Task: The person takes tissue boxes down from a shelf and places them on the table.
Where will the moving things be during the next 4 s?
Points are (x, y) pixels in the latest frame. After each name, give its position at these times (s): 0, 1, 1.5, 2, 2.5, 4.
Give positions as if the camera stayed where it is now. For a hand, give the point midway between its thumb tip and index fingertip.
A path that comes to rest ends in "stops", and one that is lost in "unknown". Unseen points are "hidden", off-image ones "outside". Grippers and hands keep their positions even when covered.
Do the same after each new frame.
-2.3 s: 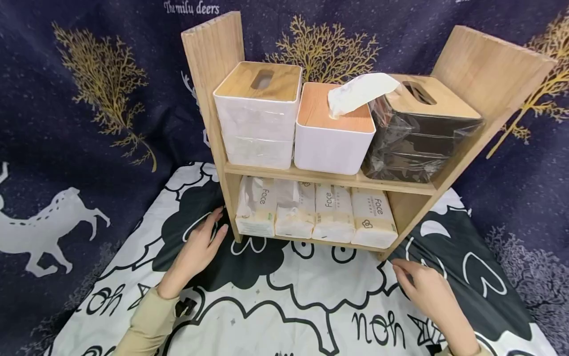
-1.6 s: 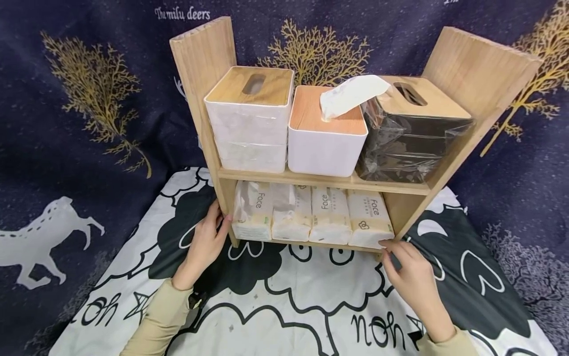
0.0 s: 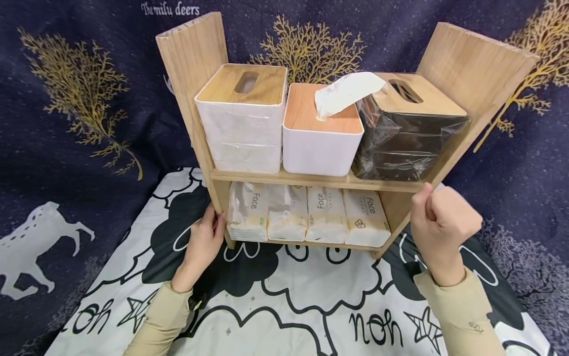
right hand: (434, 206) (398, 112) (393, 114) (392, 116) (392, 119) (399, 126)

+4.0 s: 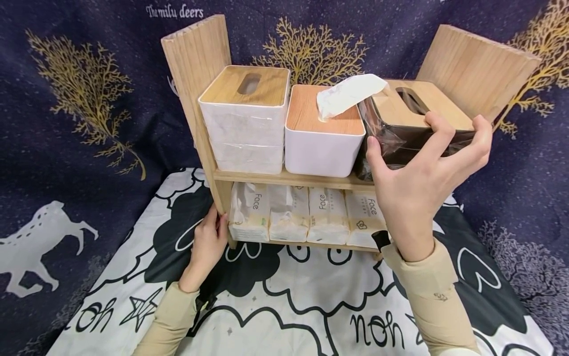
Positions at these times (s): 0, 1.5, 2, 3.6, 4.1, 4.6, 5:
black tissue box with wooden lid: (415, 119) (427, 132) (444, 144) hidden hidden hidden (481, 198)
right hand: (401, 127) (413, 146) (439, 168) unknown

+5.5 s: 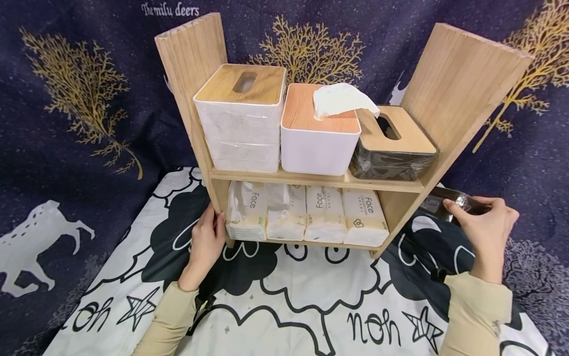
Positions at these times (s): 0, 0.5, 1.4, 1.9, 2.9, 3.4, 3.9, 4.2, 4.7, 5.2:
black tissue box with wooden lid: (449, 205) (437, 212) (425, 224) (422, 227) (420, 230) (433, 233) stops
right hand: (462, 201) (445, 210) (428, 224) (422, 235) (429, 235) (419, 235) (426, 179) (402, 158) (385, 151) (374, 149)

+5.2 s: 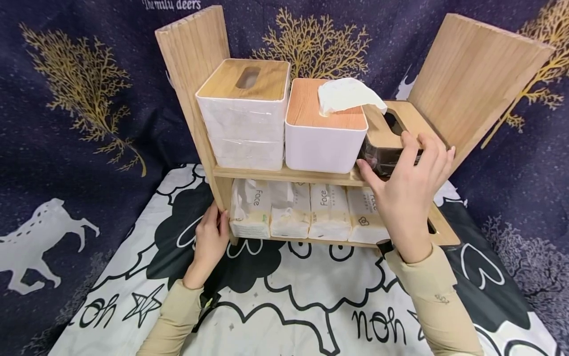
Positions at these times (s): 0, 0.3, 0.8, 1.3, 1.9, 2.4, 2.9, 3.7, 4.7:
black tissue box with wooden lid: (400, 139) (401, 141) (405, 148) (406, 149) (406, 150) (406, 150) (405, 151) (412, 159) (437, 179)
left hand: (221, 206) (221, 206) (221, 207) (222, 208) (223, 209) (212, 172) (212, 164) stops
right hand: (381, 147) (381, 150) (385, 160) (385, 162) (387, 164) (388, 165) (389, 165) (400, 175) (448, 202)

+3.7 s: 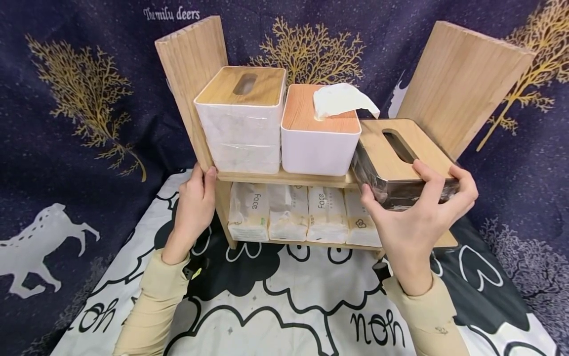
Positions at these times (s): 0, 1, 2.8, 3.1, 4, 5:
black tissue box with wooden lid: (406, 161) (430, 184) hidden (495, 227) (456, 210) (440, 218)
right hand: (392, 176) (438, 201) unknown

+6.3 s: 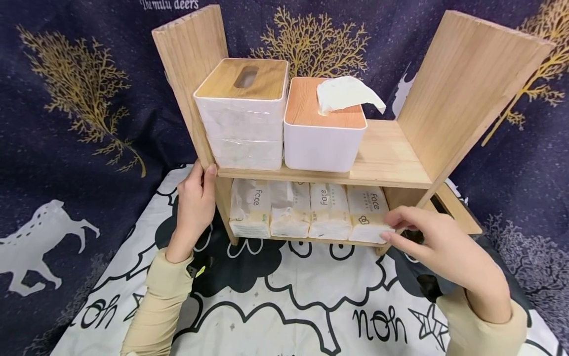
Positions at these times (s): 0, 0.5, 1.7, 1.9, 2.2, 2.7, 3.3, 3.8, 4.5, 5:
white tissue box with orange lid and tissue sticking out: (325, 124) (325, 124) (324, 124) (325, 123) (334, 125) (339, 128) (347, 131) stops
right hand: (384, 232) (377, 160) (341, 132) (342, 133) (352, 135) (364, 138) (386, 133) (381, 138) (362, 140) (368, 143)

